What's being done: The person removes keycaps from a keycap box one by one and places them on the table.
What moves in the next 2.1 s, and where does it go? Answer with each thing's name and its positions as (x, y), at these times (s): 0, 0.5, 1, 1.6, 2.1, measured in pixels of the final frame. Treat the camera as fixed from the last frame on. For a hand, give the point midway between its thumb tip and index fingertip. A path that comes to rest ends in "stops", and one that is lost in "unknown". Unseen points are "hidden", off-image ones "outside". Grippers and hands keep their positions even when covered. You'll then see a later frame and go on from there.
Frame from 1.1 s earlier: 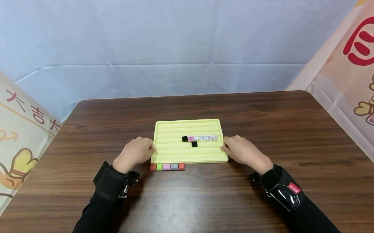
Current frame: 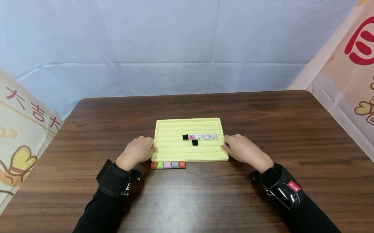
right hand: (227, 148) (228, 148) (227, 146) (216, 140) unknown

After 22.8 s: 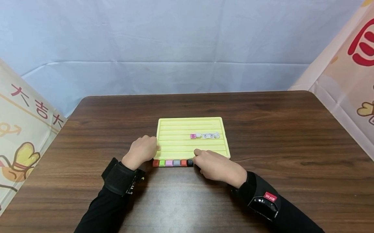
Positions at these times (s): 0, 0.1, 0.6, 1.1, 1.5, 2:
right hand: (205, 169) (206, 167) (207, 164) (204, 162) (202, 160) unknown

